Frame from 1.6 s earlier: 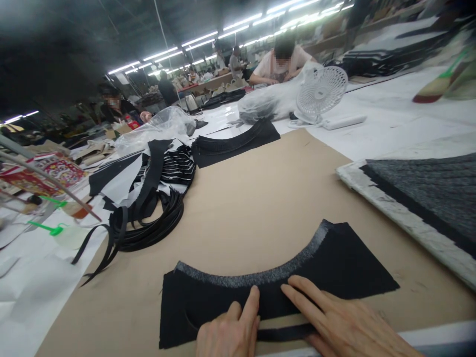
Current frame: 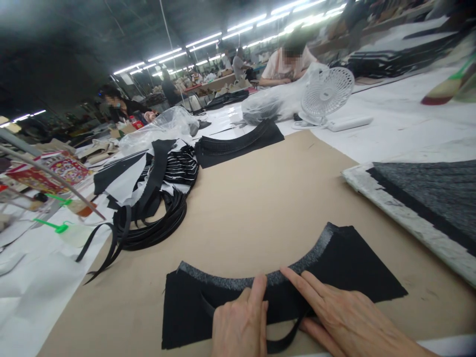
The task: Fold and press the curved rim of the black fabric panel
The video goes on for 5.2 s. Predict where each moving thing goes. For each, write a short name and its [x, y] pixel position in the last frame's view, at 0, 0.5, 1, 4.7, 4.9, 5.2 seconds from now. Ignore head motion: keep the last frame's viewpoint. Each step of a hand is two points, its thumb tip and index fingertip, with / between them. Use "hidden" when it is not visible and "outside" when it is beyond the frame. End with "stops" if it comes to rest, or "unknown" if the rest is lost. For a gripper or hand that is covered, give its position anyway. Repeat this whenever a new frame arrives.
narrow black fabric strip: [277, 346] [274, 347] [273, 345] outside outside outside
left hand: [255, 304]/[262, 276] [250, 311]/[262, 284] [250, 311]/[257, 283] outside outside outside
right hand: [316, 304]/[285, 270] [316, 311]/[278, 284] [317, 311]/[278, 284] unknown

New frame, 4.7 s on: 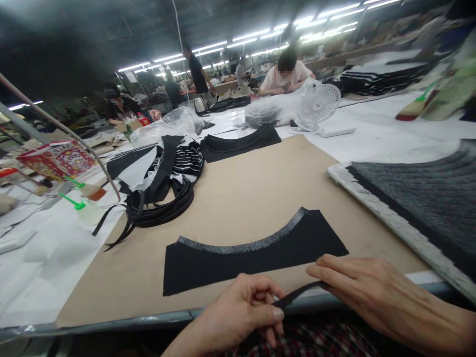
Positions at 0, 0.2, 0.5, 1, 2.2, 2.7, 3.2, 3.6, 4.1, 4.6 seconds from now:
narrow black fabric strip: [290, 297] [288, 297] [286, 299] [269, 272] [254, 247] [254, 247] [253, 246] [254, 250] [255, 249] [266, 242]
left hand: [290, 312]/[291, 304] [279, 316]/[280, 306] [274, 317]/[275, 305] [256, 274]/[254, 278] [243, 248]/[243, 250] [242, 248]/[243, 250] [241, 248]/[243, 250] [241, 248]/[242, 251] [240, 244]/[247, 242] [252, 259]/[263, 245]

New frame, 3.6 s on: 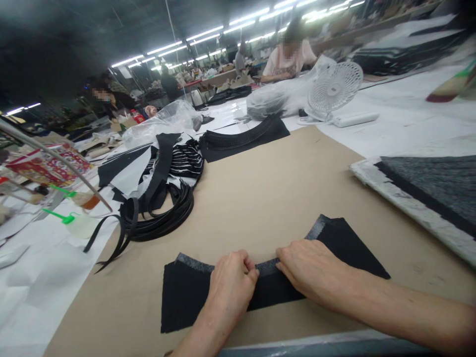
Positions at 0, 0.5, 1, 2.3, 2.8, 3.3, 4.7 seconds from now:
narrow black fabric strip: [268, 277] [268, 277] [283, 268] [292, 261] [307, 251] stops
left hand: [250, 273]/[253, 277] [250, 270]/[258, 267] [266, 293]/[279, 272] [274, 281]/[288, 266] [298, 280]/[306, 256] [300, 274]/[309, 254] [298, 271]/[311, 251]
right hand: [284, 262]/[288, 267] [284, 261]/[288, 267] [292, 258]/[302, 258] [310, 248]/[313, 239] [325, 235]/[330, 232] [332, 228]/[329, 231] [330, 220]/[331, 222]

